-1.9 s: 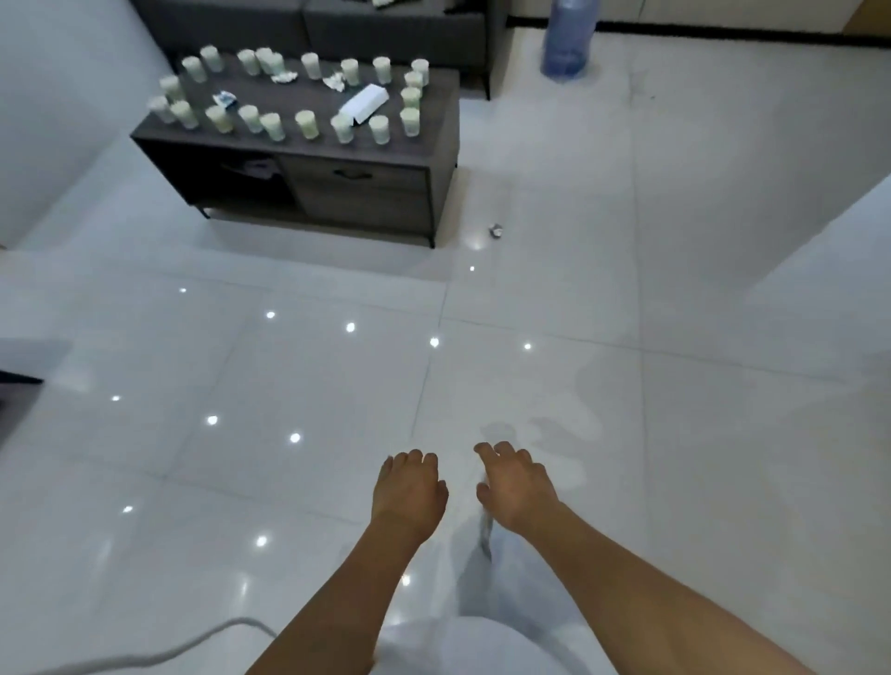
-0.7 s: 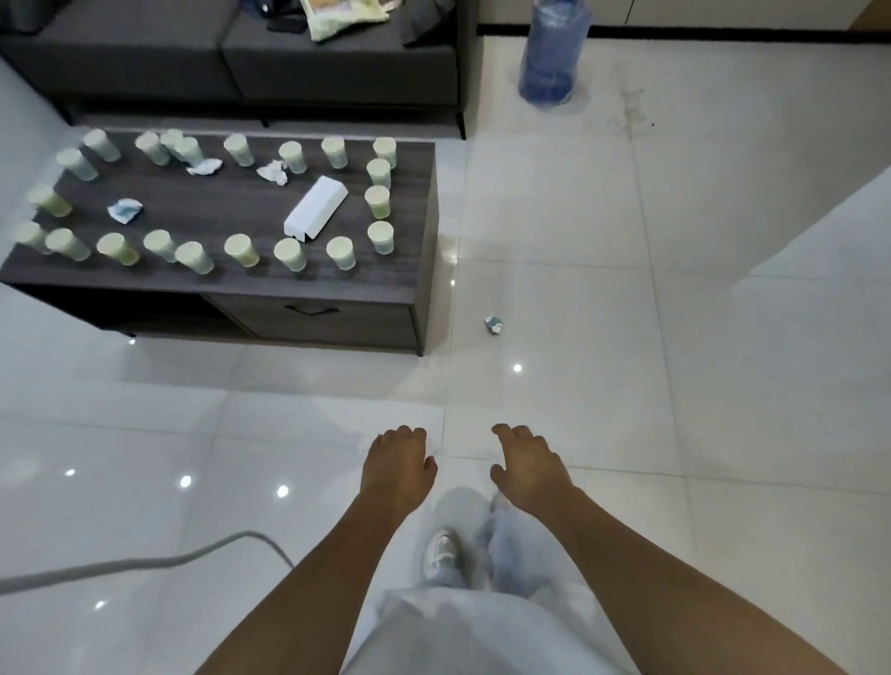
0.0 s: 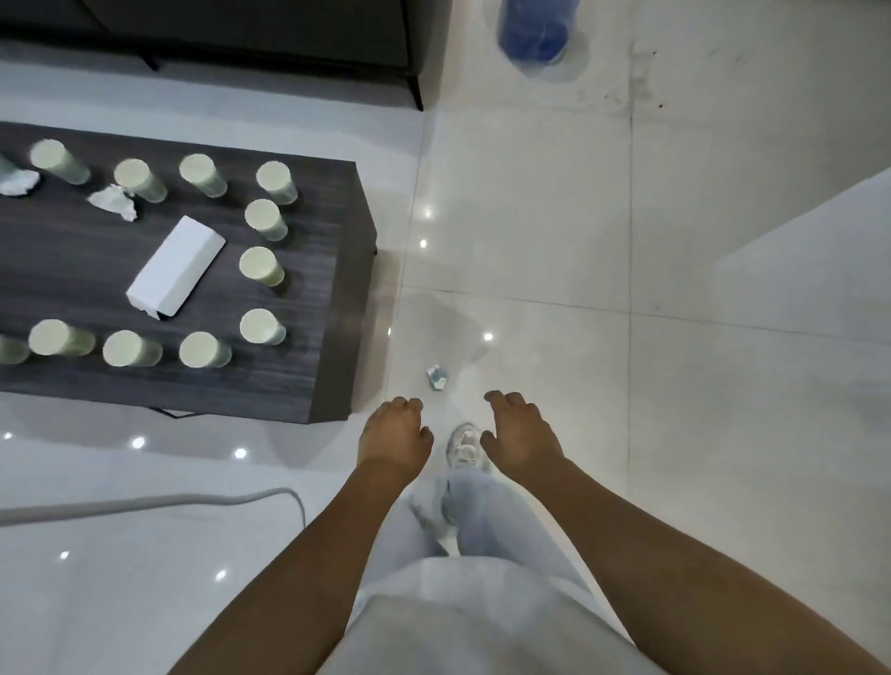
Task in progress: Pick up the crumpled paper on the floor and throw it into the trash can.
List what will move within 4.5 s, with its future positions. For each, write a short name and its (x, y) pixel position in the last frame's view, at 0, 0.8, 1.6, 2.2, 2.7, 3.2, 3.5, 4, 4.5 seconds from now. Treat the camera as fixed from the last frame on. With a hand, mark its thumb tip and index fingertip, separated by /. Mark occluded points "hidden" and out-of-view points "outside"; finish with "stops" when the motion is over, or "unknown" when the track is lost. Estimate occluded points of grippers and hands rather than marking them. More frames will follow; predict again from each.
crumpled blue and white paper ball: (437, 377) (437, 377) (429, 363) (433, 288) (441, 213) (444, 133) (415, 145) (376, 161) (344, 174)
left hand: (424, 420)/(417, 403) (412, 367)/(409, 358) (428, 372)/(422, 348) (440, 305)/(435, 267) (447, 225)/(436, 196) (442, 136)/(438, 130) (395, 117)/(381, 114) (344, 111)/(324, 116) (350, 165)/(334, 176)
right hand: (488, 427)/(488, 394) (437, 380)/(438, 364) (423, 365)/(429, 350) (426, 291)/(432, 279) (438, 215)/(442, 211) (437, 128)/(437, 128) (404, 90)/(403, 89) (353, 91)/(346, 94) (351, 152)/(338, 157)

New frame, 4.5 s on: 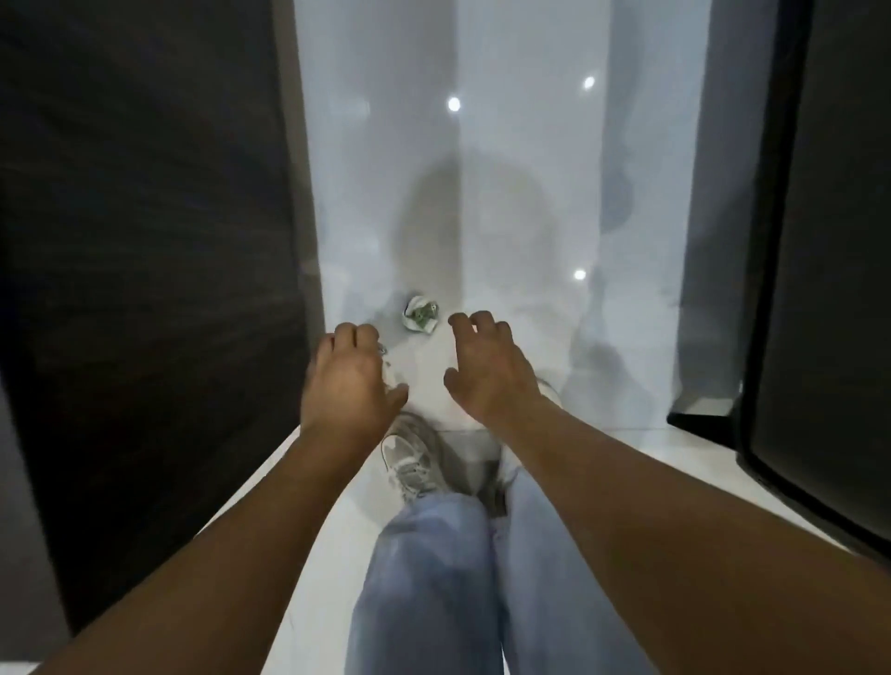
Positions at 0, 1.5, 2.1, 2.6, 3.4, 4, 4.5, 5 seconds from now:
crumpled blue and white paper ball: (384, 362) hidden hidden hidden hidden outside outside outside
crumpled green and white paper ball: (420, 315) hidden hidden hidden hidden outside outside outside

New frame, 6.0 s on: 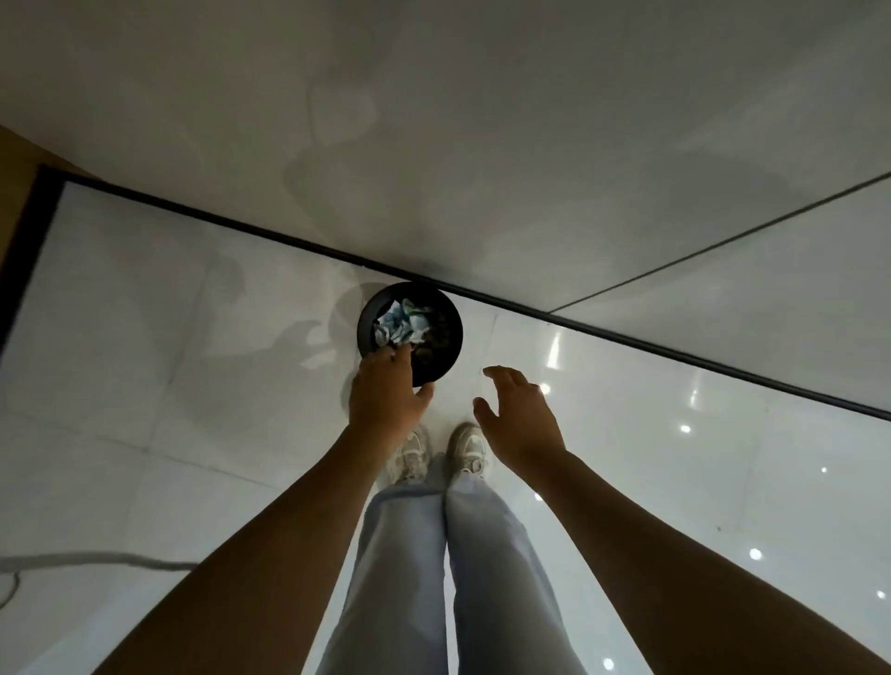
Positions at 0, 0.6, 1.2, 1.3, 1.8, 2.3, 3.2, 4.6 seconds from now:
left hand: (432, 378)/(404, 339) (588, 533)/(588, 458) outside outside outside outside outside outside
right hand: (478, 394)/(486, 362) (620, 571)/(660, 531) outside outside outside outside outside outside

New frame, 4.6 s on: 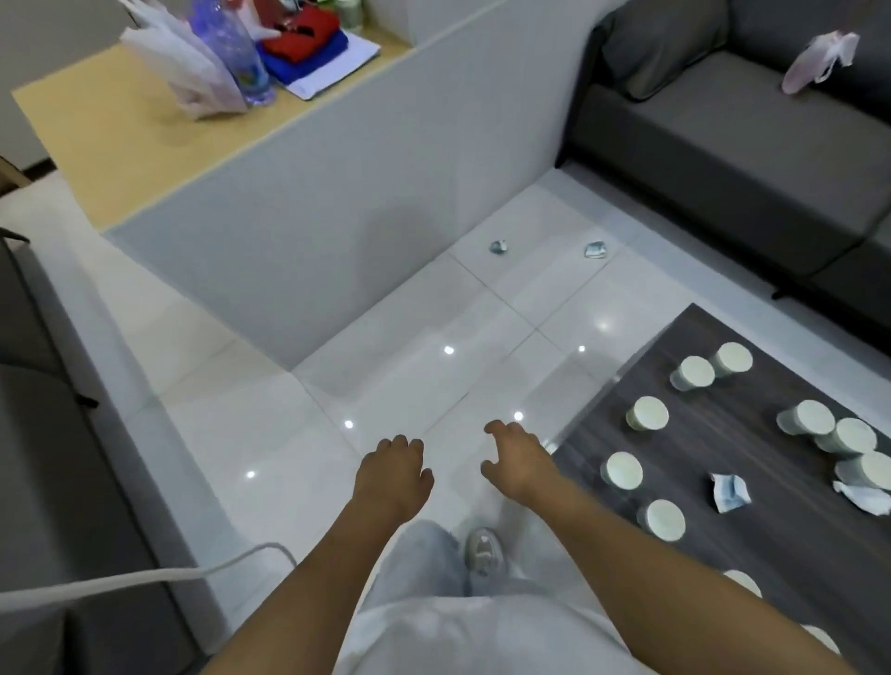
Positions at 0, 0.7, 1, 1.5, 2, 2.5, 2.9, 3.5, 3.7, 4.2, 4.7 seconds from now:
small crumpled blue and white paper ball: (498, 248) (498, 248) (498, 248) (498, 248) (498, 248) (496, 245) (513, 213) (562, 177) (578, 176) (586, 205) (581, 220)
left hand: (428, 461)/(417, 445) (450, 203)/(445, 202) (497, 148)/(490, 150) (518, 156)/(511, 160) (494, 221)/(492, 217) (488, 242)/(487, 235) (515, 215)/(517, 207) (562, 176)/(567, 173) (578, 175)/(583, 171) (587, 206)/(589, 201) (583, 222)/(586, 217)
right hand: (485, 460)/(488, 426) (503, 219)/(512, 212) (539, 165)/(546, 162) (549, 160)/(552, 156) (511, 234)/(515, 225) (495, 247)/(500, 240) (513, 213)/(511, 214) (571, 170)/(583, 178) (595, 186)/(607, 191) (597, 228)/(611, 228) (584, 246)/(594, 245)

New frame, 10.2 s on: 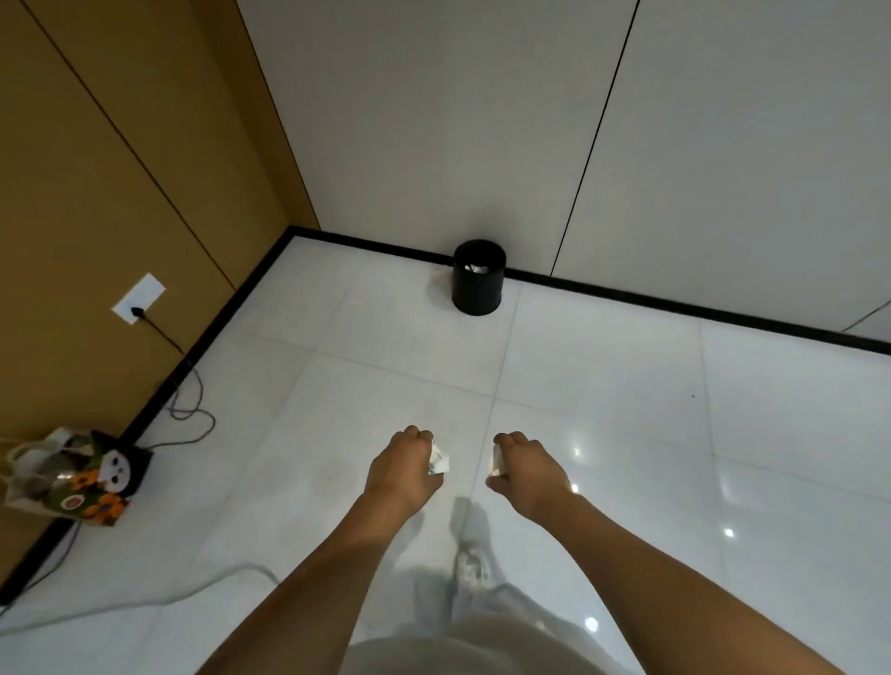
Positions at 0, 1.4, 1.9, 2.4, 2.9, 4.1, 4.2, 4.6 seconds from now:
small crumpled blue and white paper ball: (437, 461) (461, 171) (459, 195) (486, 213) hidden hidden hidden hidden
larger crumpled blue and white paper: (497, 461) (499, 165) (485, 190) hidden hidden hidden hidden hidden
left hand: (437, 463)/(430, 444) (462, 167)/(459, 165) (461, 195)/(459, 191) (484, 221)/(482, 212) (502, 186)/(504, 186) (491, 344)/(502, 351) (484, 373)/(497, 379) (520, 578)/(538, 587)
right hand: (490, 471)/(497, 439) (490, 166)/(503, 160) (480, 189)/(492, 188) (497, 213)/(506, 214) (509, 191)/(520, 194) (465, 366)/(479, 395) (456, 401)/(469, 434) (475, 605)/(481, 660)

